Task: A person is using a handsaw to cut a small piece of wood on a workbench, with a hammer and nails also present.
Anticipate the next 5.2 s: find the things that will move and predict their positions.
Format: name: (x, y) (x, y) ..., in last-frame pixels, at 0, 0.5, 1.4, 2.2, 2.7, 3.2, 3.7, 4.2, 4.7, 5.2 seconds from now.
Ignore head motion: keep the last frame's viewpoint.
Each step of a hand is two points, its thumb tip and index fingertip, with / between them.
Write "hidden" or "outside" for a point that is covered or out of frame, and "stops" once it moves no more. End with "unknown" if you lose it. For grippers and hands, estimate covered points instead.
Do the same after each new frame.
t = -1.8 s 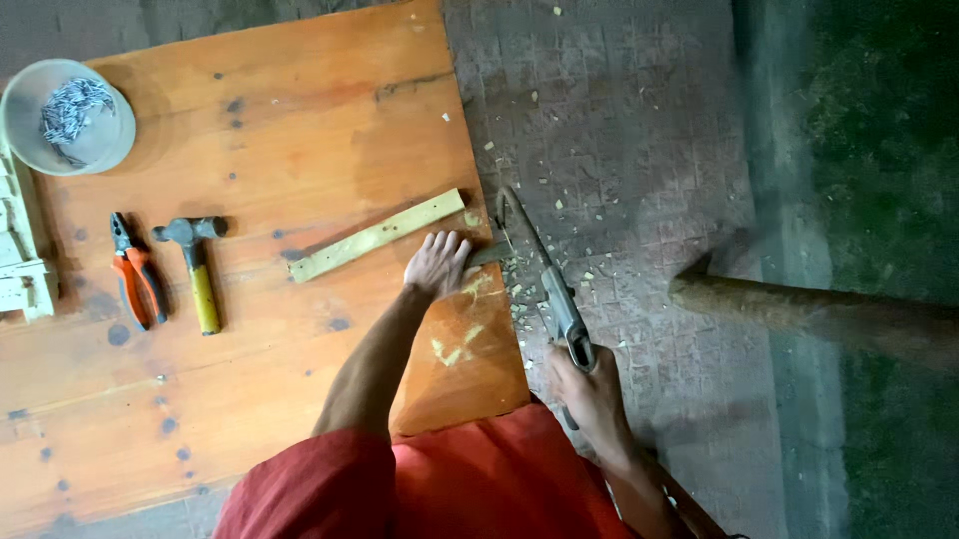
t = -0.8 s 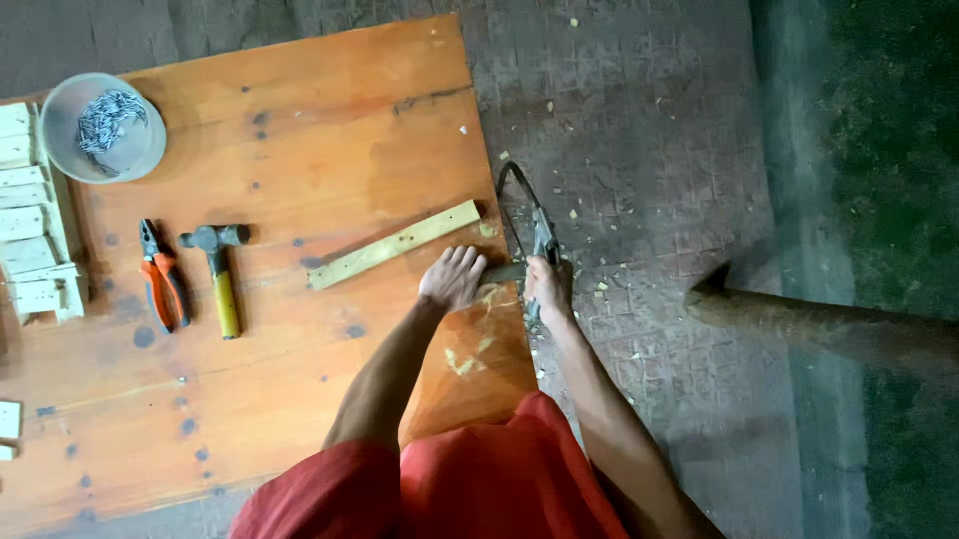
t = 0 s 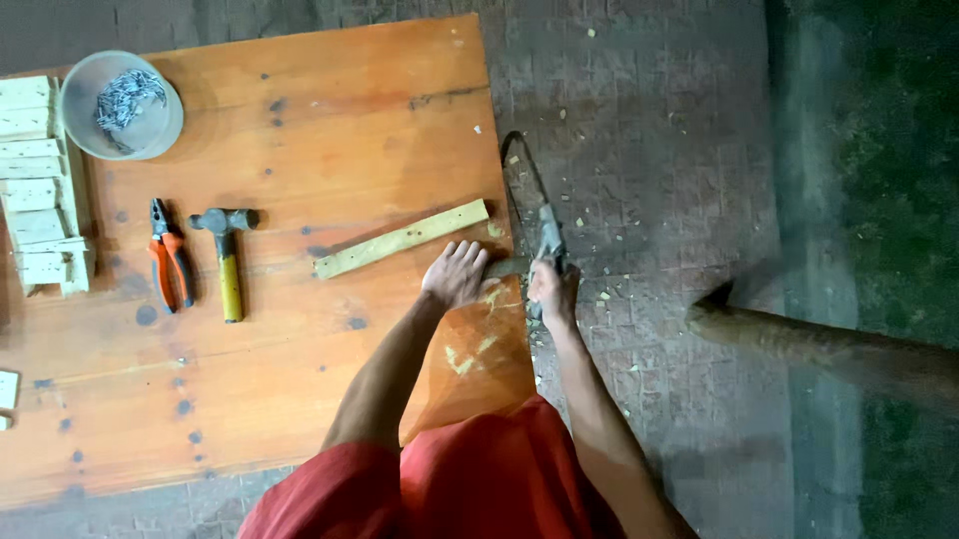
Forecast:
grey-handled hacksaw: (545, 225) (555, 217) (578, 287) (584, 293) (575, 289) (566, 270) (578, 284) (543, 219) (572, 286) (540, 217)
right hand: (533, 260)/(538, 283) (547, 248)/(540, 269) (566, 348)/(578, 382) (572, 356)/(593, 395) (558, 345)/(573, 377) (549, 321)/(566, 361) (563, 338)/(574, 378) (531, 256)/(540, 276) (555, 352)/(565, 380) (529, 245)/(533, 268)

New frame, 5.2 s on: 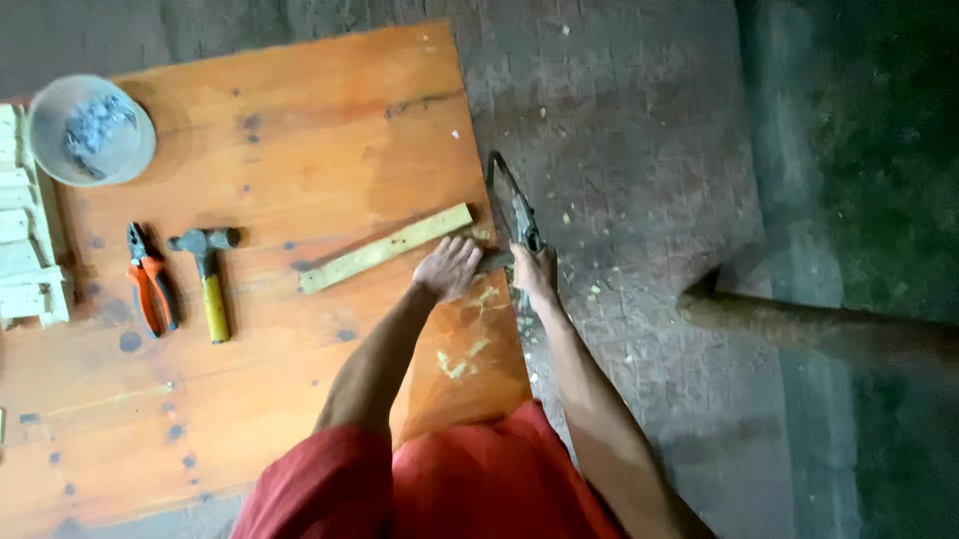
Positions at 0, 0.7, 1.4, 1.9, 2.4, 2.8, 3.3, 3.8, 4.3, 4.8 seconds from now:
grey-handled hacksaw: (521, 219) (526, 237) (551, 289) (553, 272) (562, 277) (577, 250) (554, 254) (559, 249) (558, 253) (527, 233)
right hand: (513, 247)/(518, 270) (522, 285)/(522, 302) (545, 360)/(551, 391) (537, 326)/(554, 366) (553, 328)/(570, 366) (571, 280)/(598, 312) (545, 290)/(568, 316) (549, 279)/(576, 304) (548, 275)/(572, 301) (515, 262)/(526, 283)

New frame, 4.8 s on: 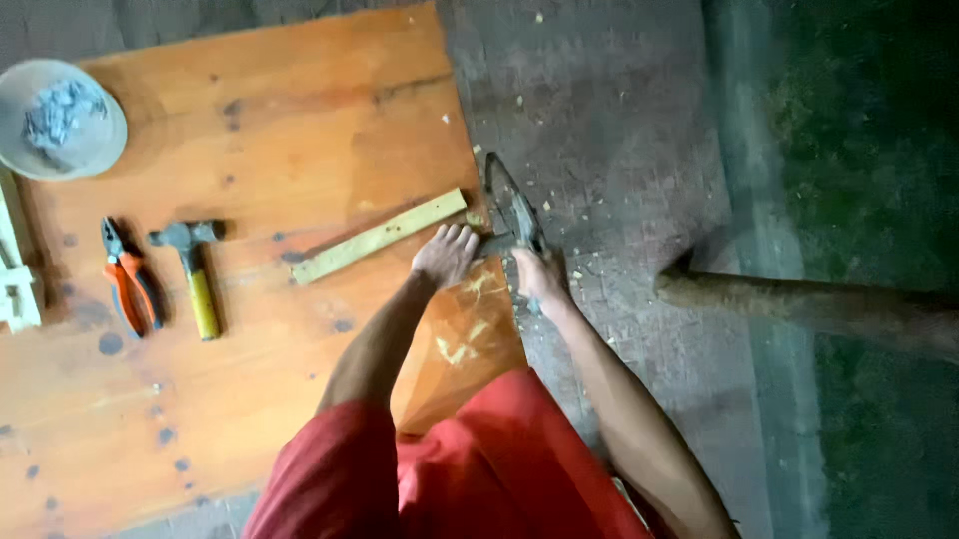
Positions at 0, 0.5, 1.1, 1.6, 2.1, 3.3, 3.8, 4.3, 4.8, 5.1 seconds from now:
grey-handled hacksaw: (523, 219) (535, 229) (545, 246) (560, 278) (543, 224) (566, 275) (523, 205) (566, 270) (548, 237) (514, 211)
right hand: (512, 248)/(523, 268) (526, 264)/(533, 297) (537, 287)/(547, 309) (556, 340)/(569, 373) (534, 252)/(548, 273) (561, 335)/(575, 375) (513, 224)/(518, 254) (558, 326)/(570, 357) (539, 271)/(555, 292) (507, 228)/(512, 250)

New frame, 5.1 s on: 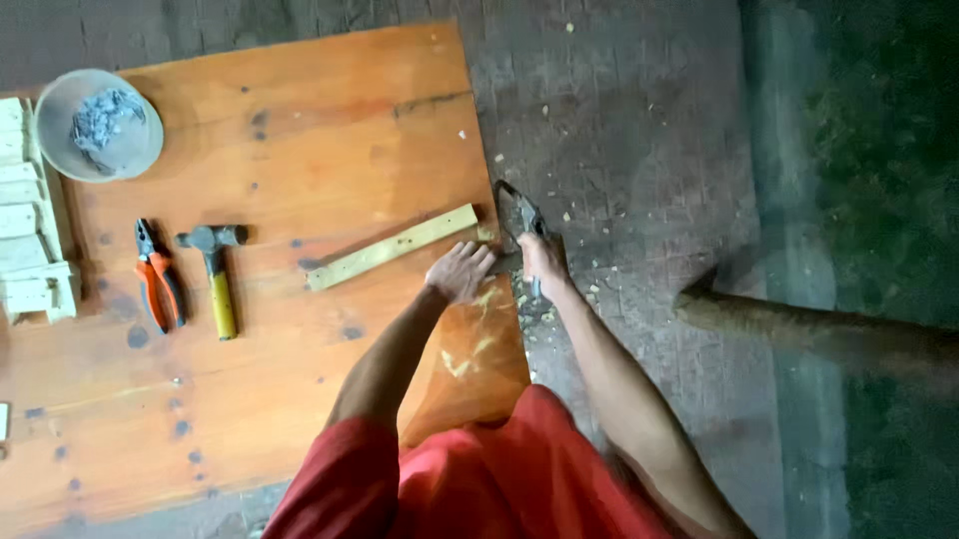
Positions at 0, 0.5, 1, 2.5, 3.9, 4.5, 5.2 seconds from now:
grey-handled hacksaw: (527, 222) (546, 231) (561, 232) (587, 291) (544, 233) (553, 238) (564, 279)
left hand: (490, 281)/(488, 259) (490, 280)/(490, 258) (486, 276)/(487, 258) (489, 275)/(488, 249) (495, 275)/(490, 249) (497, 271)/(491, 244) (494, 263)/(490, 237)
right hand: (519, 238)/(523, 260) (530, 266)/(534, 290) (561, 248)/(570, 270) (576, 348)/(598, 377) (539, 257)/(541, 280) (543, 268)/(542, 294) (557, 319)/(570, 354)

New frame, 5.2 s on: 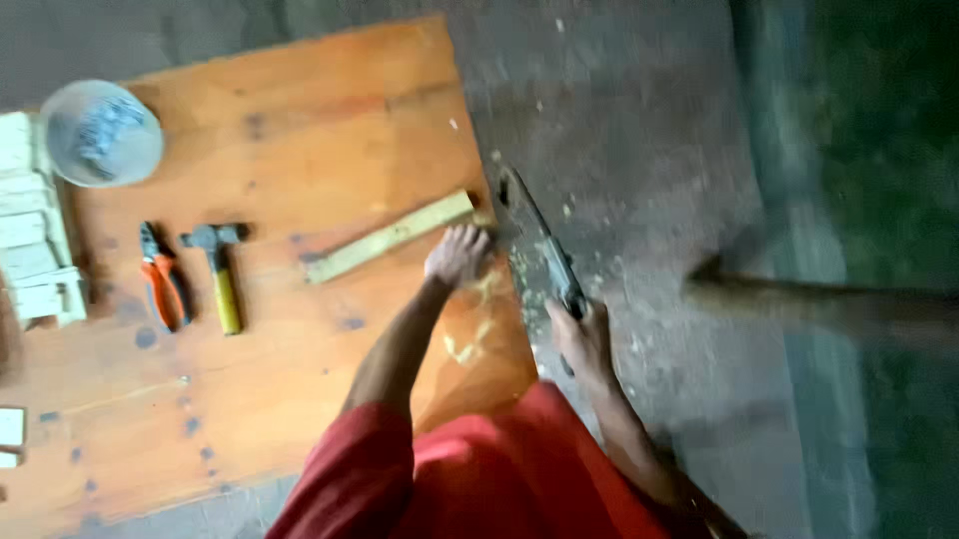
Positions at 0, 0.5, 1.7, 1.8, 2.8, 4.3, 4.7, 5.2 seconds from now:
grey-handled hacksaw: (554, 259) (552, 269) (548, 226) (553, 225) (563, 257) (586, 214) (571, 252) (577, 277)
right hand: (550, 300)/(565, 333) (550, 316)/(556, 353) (543, 246)/(551, 267) (548, 251)/(556, 273) (559, 295)/(565, 320) (587, 234)/(600, 257) (565, 287)/(580, 314) (570, 326)/(582, 364)

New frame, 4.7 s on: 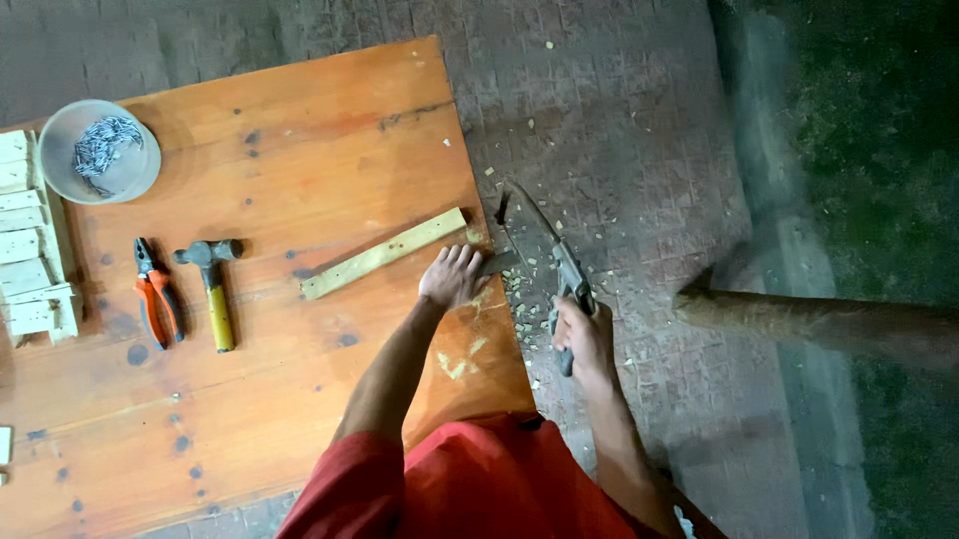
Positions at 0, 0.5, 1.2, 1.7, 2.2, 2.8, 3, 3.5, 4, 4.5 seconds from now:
grey-handled hacksaw: (562, 264) (567, 289) (563, 275) (528, 230) (562, 301) (529, 228) (540, 255) stops
left hand: (484, 281)/(475, 261) (483, 283)/(477, 258) (489, 281)/(481, 257) (491, 283)/(486, 261) (492, 281)/(479, 264) (486, 281)/(491, 254) (490, 281)/(489, 254) (485, 281)/(490, 255) (490, 282)/(491, 259) (490, 282)/(497, 259)
right hand: (556, 298)/(571, 325) (561, 337)/(573, 375) (556, 317)/(565, 344) (522, 260)/(525, 277) (559, 359)/(562, 390) (524, 256)/(529, 276) (531, 292)/(539, 321) (536, 293)/(544, 317) (530, 285)/(535, 308) (540, 289)/(548, 316)

